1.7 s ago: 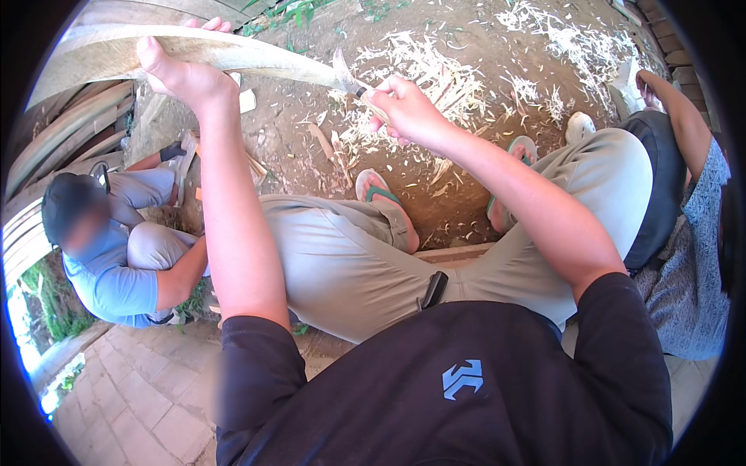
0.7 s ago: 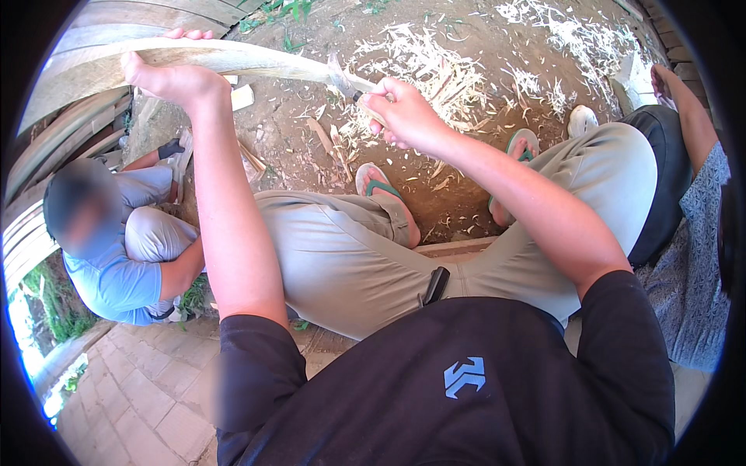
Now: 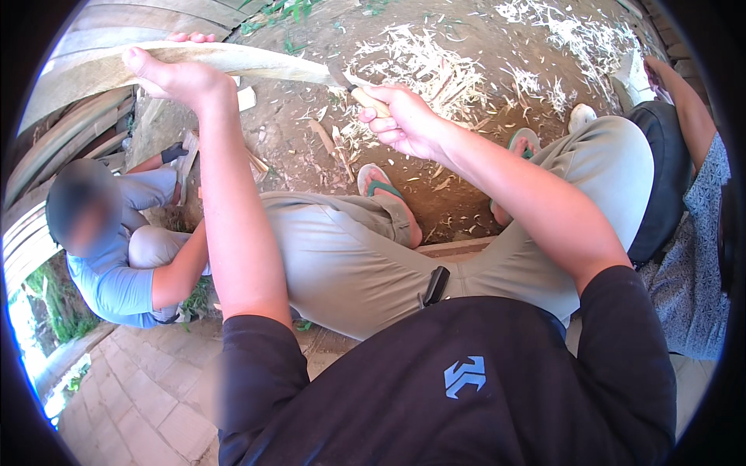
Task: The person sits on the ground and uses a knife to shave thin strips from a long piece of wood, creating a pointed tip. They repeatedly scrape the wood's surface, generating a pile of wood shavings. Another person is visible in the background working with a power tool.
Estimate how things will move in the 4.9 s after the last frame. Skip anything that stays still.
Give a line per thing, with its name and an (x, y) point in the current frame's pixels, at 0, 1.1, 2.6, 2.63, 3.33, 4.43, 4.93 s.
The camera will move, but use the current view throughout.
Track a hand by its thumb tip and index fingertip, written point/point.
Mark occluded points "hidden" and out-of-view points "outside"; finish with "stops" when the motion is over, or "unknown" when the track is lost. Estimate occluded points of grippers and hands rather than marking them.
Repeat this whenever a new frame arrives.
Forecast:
long tapered piece of wood: (192, 55) (258, 50) (259, 55) (259, 56) (271, 56) (293, 53) (314, 50)
curved-blade knife: (352, 89) (373, 59) (367, 55) (367, 56) (363, 51) (375, 49) (375, 53)
left hand: (126, 62)/(152, 40) (117, 79)/(179, 16) (107, 98)/(174, 23) (107, 98)/(173, 23) (110, 91)/(165, 27) (120, 60)/(179, 0) (156, 25)/outside
right hand: (368, 92)/(359, 96) (394, 52)/(403, 37) (387, 45)/(399, 36) (387, 45)/(400, 37) (388, 43)/(390, 33) (399, 40)/(407, 31) (401, 46)/(405, 38)

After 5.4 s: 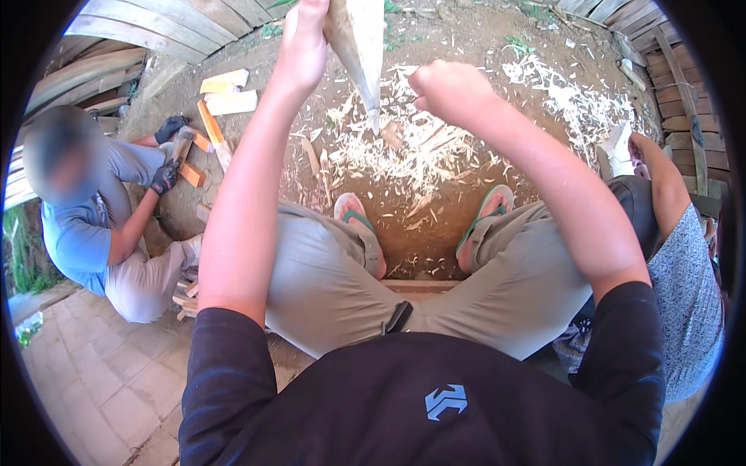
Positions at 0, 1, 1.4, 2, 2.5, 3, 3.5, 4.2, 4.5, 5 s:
long tapered piece of wood: (359, 35) (330, 66) (340, 69) (343, 85) (322, 94) (313, 90) (313, 77) (270, 57) (261, 55) (279, 58)
curved-blade knife: (389, 91) (399, 90) (397, 106) (396, 108) (387, 105) (385, 105) (389, 106) (407, 94) (441, 90) (448, 94)
left hand: outside outside outside outside (243, 4)/(260, 2) (246, 10)/(257, 4) (259, 6)/(273, 5) (231, 24)/(236, 23) (220, 25)/(219, 24) (236, 18)/(244, 15)
right hand: (428, 95)/(428, 89) (428, 74)/(433, 71) (428, 100)/(424, 95) (417, 108)/(428, 96) (407, 102)/(418, 96) (413, 92)/(418, 92) (416, 99)/(420, 96) (434, 77)/(435, 75) (471, 72)/(471, 71) (479, 85)/(481, 77)

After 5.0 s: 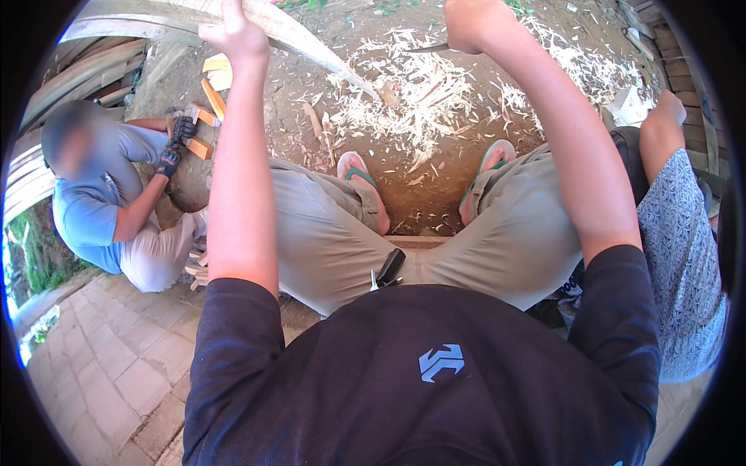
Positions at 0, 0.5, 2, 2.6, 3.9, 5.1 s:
long tapered piece of wood: (268, 26) (273, 21) (296, 21) (280, 24) (288, 37) (309, 47)
curved-blade knife: (434, 48) (436, 50) (438, 44) (435, 45) (382, 71) (370, 56)
right hand: (463, 36)/(466, 30) (461, 33)/(464, 29) (463, 30)/(467, 25) (462, 28)/(466, 23) (407, 62)/(408, 51) (392, 51)/(396, 44)

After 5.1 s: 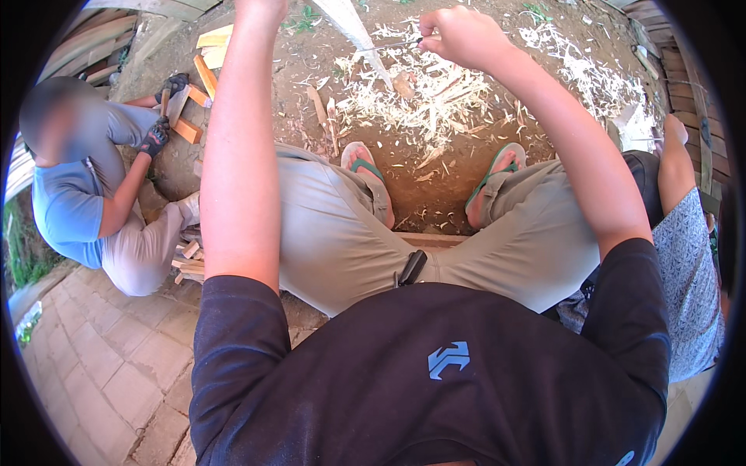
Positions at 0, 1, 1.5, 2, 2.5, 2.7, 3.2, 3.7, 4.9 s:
long tapered piece of wood: (347, 23) (359, 24) (363, 25) (359, 25) (364, 21) (371, 24) (363, 19) (375, 23) (368, 37)
right hand: (430, 42)/(432, 35) (437, 42)/(440, 33) (440, 34)/(444, 34) (442, 31)/(448, 34) (440, 25)/(449, 24) (449, 18)/(455, 19) (445, 12)/(448, 11) stops

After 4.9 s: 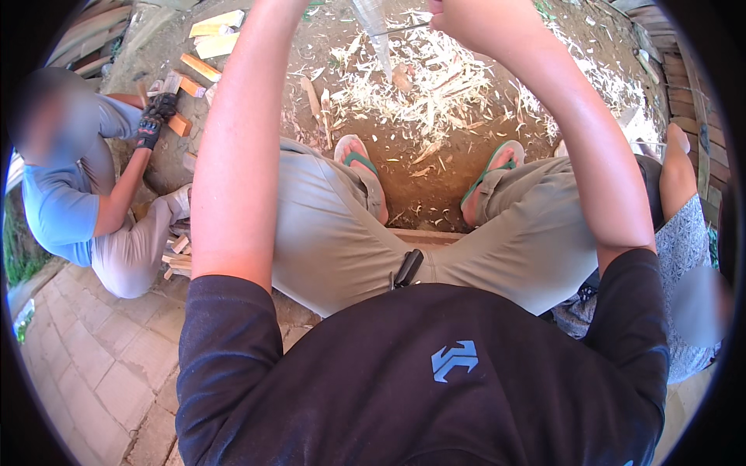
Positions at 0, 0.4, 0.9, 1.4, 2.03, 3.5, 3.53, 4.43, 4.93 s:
long tapered piece of wood: (373, 23) (380, 23) (372, 4) (359, 3) (358, 6) (346, 16) (348, 15) (331, 16) (328, 13)
curved-blade knife: (413, 27) (412, 31) (413, 32) (407, 34) (410, 37) (430, 36) (430, 33) (418, 25) (418, 25)
right hand: (456, 3)/(460, 5) (456, 7)/(459, 9) (448, 19)/(452, 15) (439, 22)/(445, 20) (438, 26)/(442, 22) (453, 34)/(450, 18) (452, 33)/(449, 17) (438, 29)/(442, 20) (439, 29)/(442, 20)

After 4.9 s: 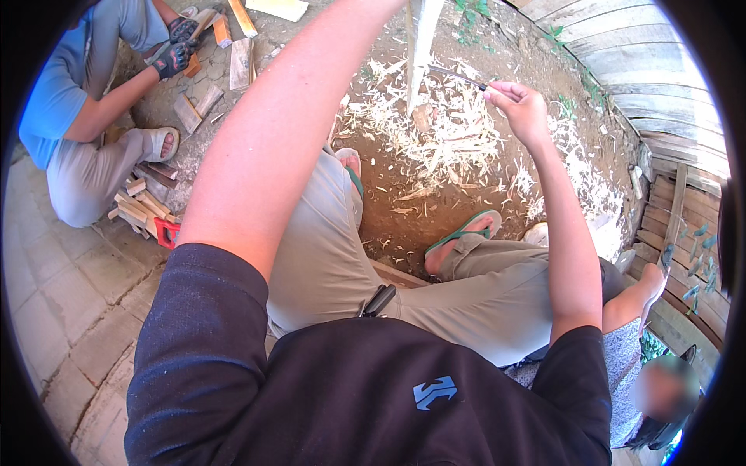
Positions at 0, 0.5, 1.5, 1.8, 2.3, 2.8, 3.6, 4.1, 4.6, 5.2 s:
long tapered piece of wood: (421, 35) (414, 39) (413, 36) (412, 32) (405, 31) (410, 35) (416, 27) (411, 29) (427, 39) (425, 18)
curved-blade knife: (470, 80) (456, 96) (457, 96) (461, 88) (453, 86) (452, 83) (466, 81) (470, 99) (458, 104) (470, 110)
right hand: (487, 93)/(491, 86) (466, 110)/(471, 106) (472, 106)/(472, 102) (479, 99)/(480, 96) (468, 97)/(473, 94) (466, 93)/(470, 88) (483, 96)/(487, 92) (483, 103)/(488, 102) (475, 113)/(483, 107) (484, 117)/(493, 116)

